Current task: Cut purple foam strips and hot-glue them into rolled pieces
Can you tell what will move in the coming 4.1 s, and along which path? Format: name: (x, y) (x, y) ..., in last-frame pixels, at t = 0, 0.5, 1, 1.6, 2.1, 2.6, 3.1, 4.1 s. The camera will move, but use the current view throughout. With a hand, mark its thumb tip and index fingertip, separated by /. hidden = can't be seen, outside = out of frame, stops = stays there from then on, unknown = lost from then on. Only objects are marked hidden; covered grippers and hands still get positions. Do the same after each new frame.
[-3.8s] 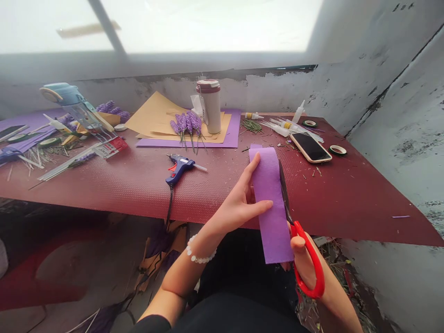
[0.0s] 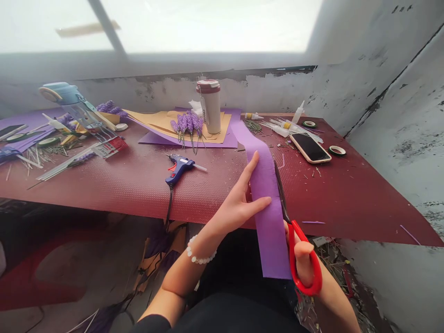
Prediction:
purple foam strip: (266, 192) (268, 190) (270, 205) (270, 205) (266, 192) (266, 182) (266, 201) (259, 169)
red and yellow handled scissors: (291, 226) (293, 223) (290, 218) (292, 212) (291, 214) (288, 219) (287, 190) (300, 115)
left hand: (277, 198)/(258, 151) (280, 205)/(263, 157) (280, 206)/(264, 158) (281, 207)/(264, 158) (272, 188)/(256, 149) (270, 194)/(263, 150) (271, 167)/(277, 148) (266, 157)/(257, 132)
right hand: (299, 241)/(261, 236) (299, 241)/(258, 222) (289, 221)/(272, 239) (292, 213)/(283, 233) (265, 224)/(281, 234) (291, 247)/(273, 241) (263, 208)/(281, 211) (273, 129)/(284, 126)

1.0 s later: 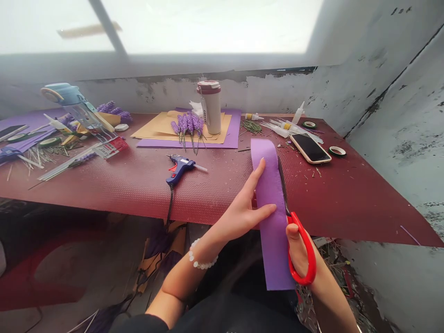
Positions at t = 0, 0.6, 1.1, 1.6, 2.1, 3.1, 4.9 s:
purple foam strip: (271, 205) (271, 205) (266, 192) (266, 182) (266, 201) (259, 170) (259, 181)
red and yellow handled scissors: (291, 218) (292, 212) (292, 214) (289, 220) (287, 191) (300, 116) (287, 132)
left hand: (281, 206)/(264, 158) (281, 207)/(264, 158) (273, 188)/(257, 150) (271, 194)/(264, 151) (271, 167)/(277, 149) (266, 158)/(258, 132) (262, 154)/(268, 146)
right hand: (289, 221)/(273, 240) (292, 213)/(284, 233) (266, 224)/(281, 234) (292, 247)/(274, 241) (264, 208)/(281, 212) (274, 130)/(285, 127) (270, 148)/(281, 139)

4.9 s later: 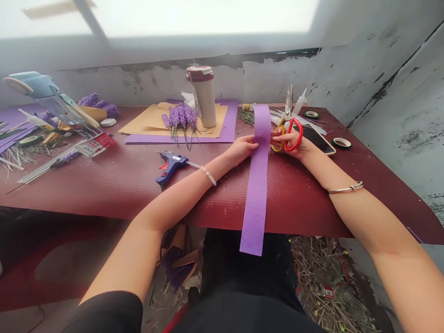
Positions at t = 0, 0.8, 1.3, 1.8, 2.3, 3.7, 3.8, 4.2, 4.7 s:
purple foam strip: (258, 178) (257, 169) (252, 157) (257, 150) (254, 154) (259, 142) (258, 145) (261, 138) (261, 143)
red and yellow handled scissors: (288, 123) (290, 120) (279, 119) (291, 117) (283, 115) (283, 125) (282, 122) (282, 145) (277, 149)
left hand: (260, 148)/(267, 139) (260, 148)/(257, 131) (256, 139)/(249, 128) (261, 141)/(261, 131) (259, 135)/(251, 124) (263, 148)/(266, 127) (264, 141)/(261, 122) (267, 134)/(253, 113) (268, 141)/(250, 117)
right hand: (269, 141)/(281, 131) (270, 133)/(278, 133) (258, 131)/(269, 135) (271, 120)/(277, 132) (287, 104)/(271, 133) (265, 127)/(273, 140) (276, 117)/(268, 140) (284, 132)/(270, 172) (271, 138)/(268, 172)

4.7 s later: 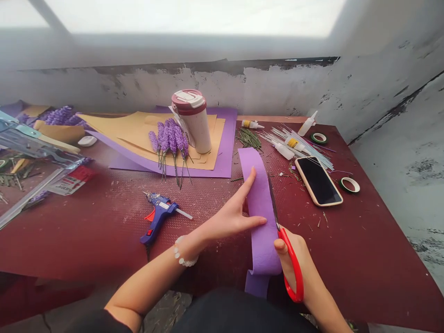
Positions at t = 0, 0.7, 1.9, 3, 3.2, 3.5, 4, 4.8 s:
red and yellow handled scissors: (280, 232) (278, 230) (282, 226) (279, 225) (278, 226) (282, 222) (291, 212) (278, 234)
left hand: (270, 222)/(251, 167) (269, 220)/(249, 168) (272, 227)/(255, 171) (271, 226)/(256, 172) (270, 227)/(256, 172) (270, 223)/(253, 169) (267, 213)/(265, 178) (263, 210)/(251, 162)
right hand: (275, 240)/(267, 248) (270, 232)/(278, 248) (291, 246)/(249, 223) (275, 229)/(266, 244) (273, 227)/(271, 249) (276, 225)/(268, 241) (259, 215)/(276, 223) (285, 263)/(255, 253)

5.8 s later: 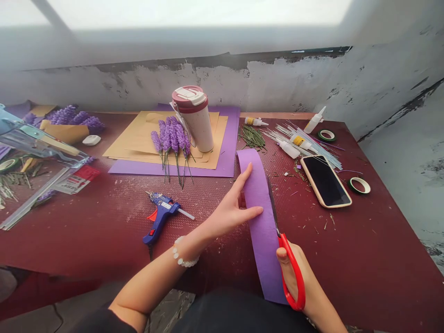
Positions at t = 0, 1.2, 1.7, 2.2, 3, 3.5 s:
left hand: (266, 209)/(251, 163) (265, 208)/(249, 164) (264, 210)/(249, 165) (266, 210)/(250, 163) (273, 227)/(261, 172) (274, 227)/(262, 172)
right hand: (276, 246)/(275, 261) (270, 243)/(276, 263) (273, 238)/(282, 260) unknown

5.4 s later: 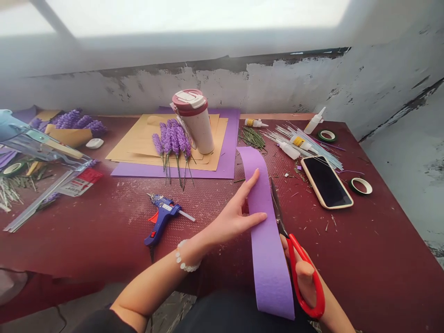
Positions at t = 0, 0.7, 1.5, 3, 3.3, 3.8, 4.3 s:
purple foam strip: (265, 227) (266, 227) (266, 229) (269, 226) (271, 233) (266, 236) (264, 235)
red and yellow handled scissors: hidden (285, 235) (283, 234) (316, 220) (325, 217) (303, 218) (298, 220)
left hand: (271, 216)/(258, 169) (272, 220)/(260, 173) (272, 220)/(260, 174) (277, 228)/(267, 176) (281, 242)/(278, 185) (272, 219)/(273, 184) (266, 216)/(270, 183)

